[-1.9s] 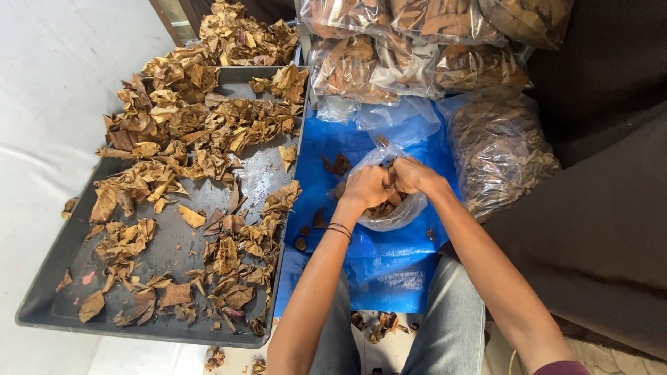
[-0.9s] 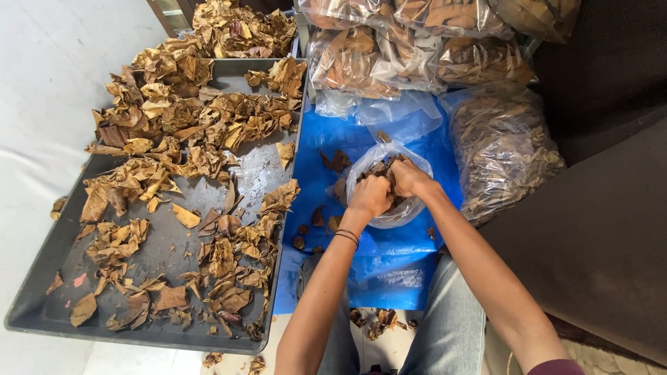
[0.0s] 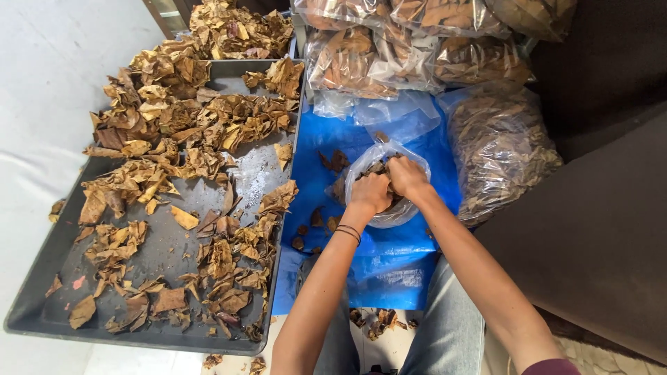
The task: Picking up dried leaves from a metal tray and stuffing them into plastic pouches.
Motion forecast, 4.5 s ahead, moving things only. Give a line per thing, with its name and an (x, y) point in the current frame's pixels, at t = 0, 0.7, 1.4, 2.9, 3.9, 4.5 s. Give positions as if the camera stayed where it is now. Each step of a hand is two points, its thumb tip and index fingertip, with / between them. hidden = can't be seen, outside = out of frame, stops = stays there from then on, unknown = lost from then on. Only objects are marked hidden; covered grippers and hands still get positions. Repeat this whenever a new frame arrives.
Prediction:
bunch of dried brown leaves: (189, 164) (189, 164) hidden (132, 179) (160, 154) (275, 114)
left hand: (387, 196)/(380, 192) (351, 164)/(349, 156) (224, 160)/(223, 157) (101, 211)/(96, 201) (156, 164)/(144, 153) (274, 128)/(265, 114)
right hand: (394, 182)/(394, 179) (360, 156)/(364, 155) (246, 151)/(240, 143) (170, 188)/(160, 163) (175, 157)/(162, 140) (283, 125)/(278, 106)

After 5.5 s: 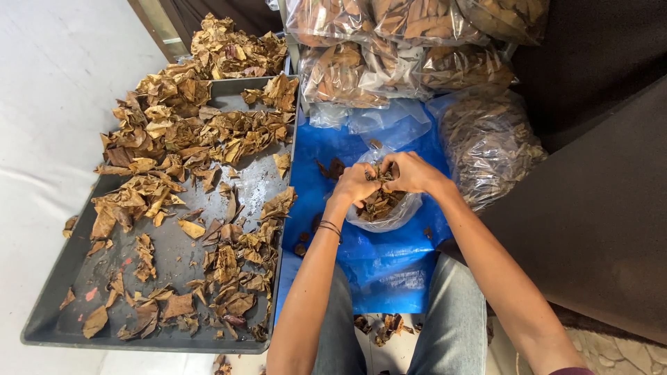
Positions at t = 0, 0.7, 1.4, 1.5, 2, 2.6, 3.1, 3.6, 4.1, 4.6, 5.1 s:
open clear plastic pouch with rolled rim: (384, 196) (383, 196) (386, 193) (386, 192) (388, 193) (389, 192) (387, 192) (384, 200) (369, 190) stops
bunch of dried brown leaves: (380, 177) (387, 183) (396, 181) (397, 181) hidden hidden hidden hidden hidden hidden hidden
bunch of dried brown leaf scraps: (240, 242) (240, 242) (240, 242) (240, 242) (240, 242) (240, 242) (240, 242) (240, 242) (249, 236) (258, 230) (247, 228)
left hand: (377, 185)/(371, 177) (385, 192)/(378, 182) (395, 191)/(395, 176) (395, 194)/(397, 179) (402, 203)/(410, 184) (401, 210)/(409, 186) (392, 203)/(408, 180) (383, 186)/(384, 177) (282, 185)/(293, 169) (234, 242)/(235, 223) (227, 244)/(227, 231)
right hand: (389, 189)/(385, 177) (392, 181)/(388, 174) (408, 182)/(407, 177) (410, 183)/(408, 174) (418, 174)/(413, 165) (420, 172)/(415, 166) (415, 174)/(415, 168) (387, 155)/(391, 150) (306, 186)/(304, 177) (265, 210)/(266, 202) (235, 211)/(236, 204)

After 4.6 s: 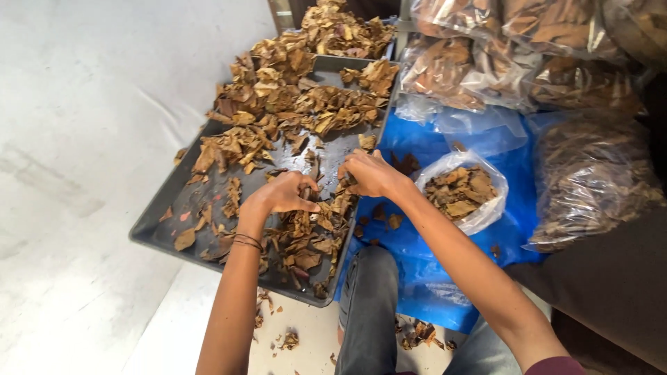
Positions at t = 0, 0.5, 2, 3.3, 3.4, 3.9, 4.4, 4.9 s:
bunch of dried brown leaf scraps: (327, 205) (317, 200) (288, 201) (305, 175) (315, 171) (358, 156) (424, 155) (466, 172)
left hand: (315, 209)/(316, 192) (305, 210)/(307, 198) (276, 229)/(279, 189) (295, 185)/(297, 165) (306, 181)/(307, 161) (350, 166)/(355, 144) (416, 160)/(426, 142) (460, 175)/(470, 160)
right hand: (348, 187)/(350, 180) (323, 181)/(325, 175) (303, 190)/(293, 183) (317, 173)/(310, 160) (325, 169)/(318, 155) (371, 152)/(365, 135) (438, 151)/(438, 136) (483, 170)/(485, 155)

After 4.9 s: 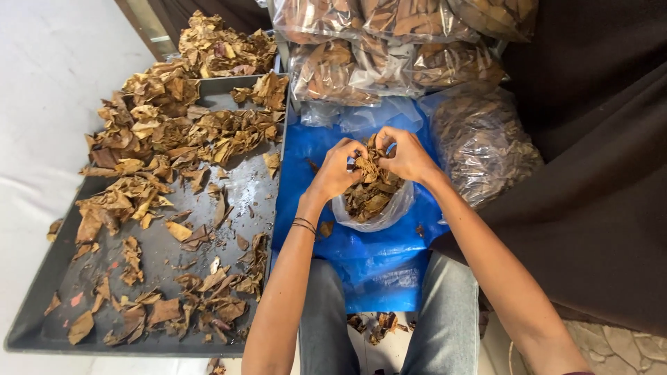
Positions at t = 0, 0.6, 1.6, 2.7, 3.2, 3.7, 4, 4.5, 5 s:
bunch of dried brown leaf scraps: (369, 166) (379, 183) (386, 193) (382, 192) (381, 194) hidden hidden hidden hidden
left hand: (360, 171)/(365, 156) (378, 193)/(379, 175) (381, 202)/(377, 183) (377, 206)/(377, 192) (372, 208)/(371, 199) (378, 212)/(375, 191) (377, 207)/(372, 198) (373, 196)/(372, 184) (360, 177)/(360, 164)
right hand: (380, 161)/(377, 147) (386, 174)/(383, 165) (395, 188)/(387, 186) (391, 194)/(393, 192) (391, 188)/(389, 188) (392, 189)/(392, 191) (388, 196)/(392, 193) (386, 189)/(383, 189) (368, 172)/(367, 171)

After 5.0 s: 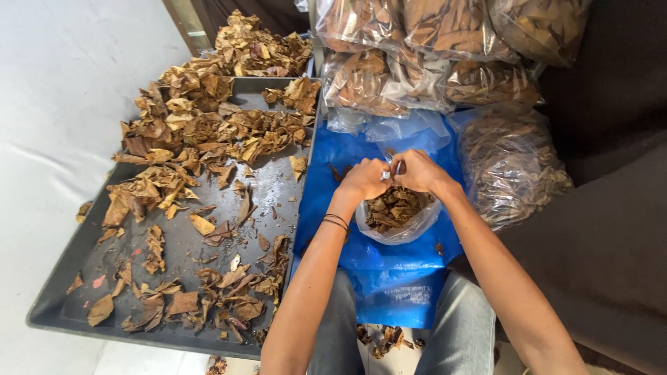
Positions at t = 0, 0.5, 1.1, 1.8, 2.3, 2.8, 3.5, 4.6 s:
small bunch of dried brown leaves: hidden hidden (260, 150) (253, 160) (242, 156) (260, 138) (375, 150) (408, 193)
left hand: (387, 183)/(387, 170) (303, 154)/(305, 144) (259, 173)/(256, 155) (248, 171)/(247, 153) (237, 162)/(236, 146) (259, 142)/(255, 129) (371, 146)/(370, 135) (402, 191)/(400, 177)
right hand: (396, 179)/(395, 178) (332, 155)/(327, 146) (276, 161)/(269, 141) (268, 167)/(264, 163) (256, 162)/(252, 152) (264, 143)/(264, 134) (377, 146)/(379, 139) (413, 187)/(406, 180)

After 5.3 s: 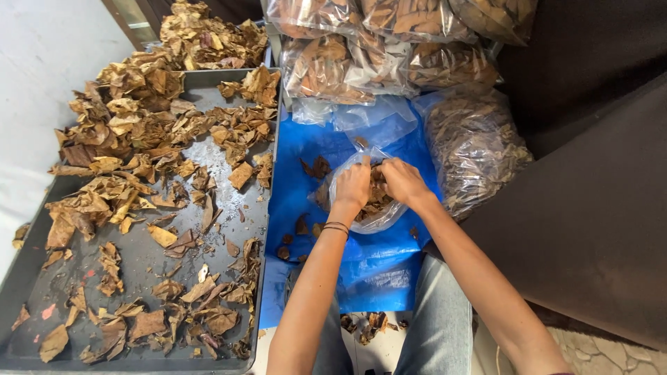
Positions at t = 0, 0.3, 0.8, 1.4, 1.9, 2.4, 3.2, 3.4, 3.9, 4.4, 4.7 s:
clump of dried tan leaves: (240, 156) (240, 156) (240, 156) (240, 156) (240, 156) (240, 156) (240, 156) (240, 156) (228, 159) (208, 156) (196, 152)
left hand: (366, 182)/(364, 164) (360, 185)/(364, 183) (360, 186)/(363, 187) (363, 192)/(366, 193) (364, 199)/(362, 196) (362, 182)/(359, 180) (244, 150)/(232, 131) (242, 170)/(227, 144) (229, 182)/(222, 158) (205, 170)/(200, 154) (195, 154)/(192, 139)
right hand: (385, 186)/(383, 181) (385, 186)/(384, 180) (381, 184)/(379, 184) (376, 186)/(379, 186) (375, 189)/(379, 186) (368, 173)/(370, 167) (250, 152)/(243, 133) (247, 153)/(241, 130) (251, 153)/(241, 144) (237, 153)/(231, 151) (220, 144)/(209, 137)

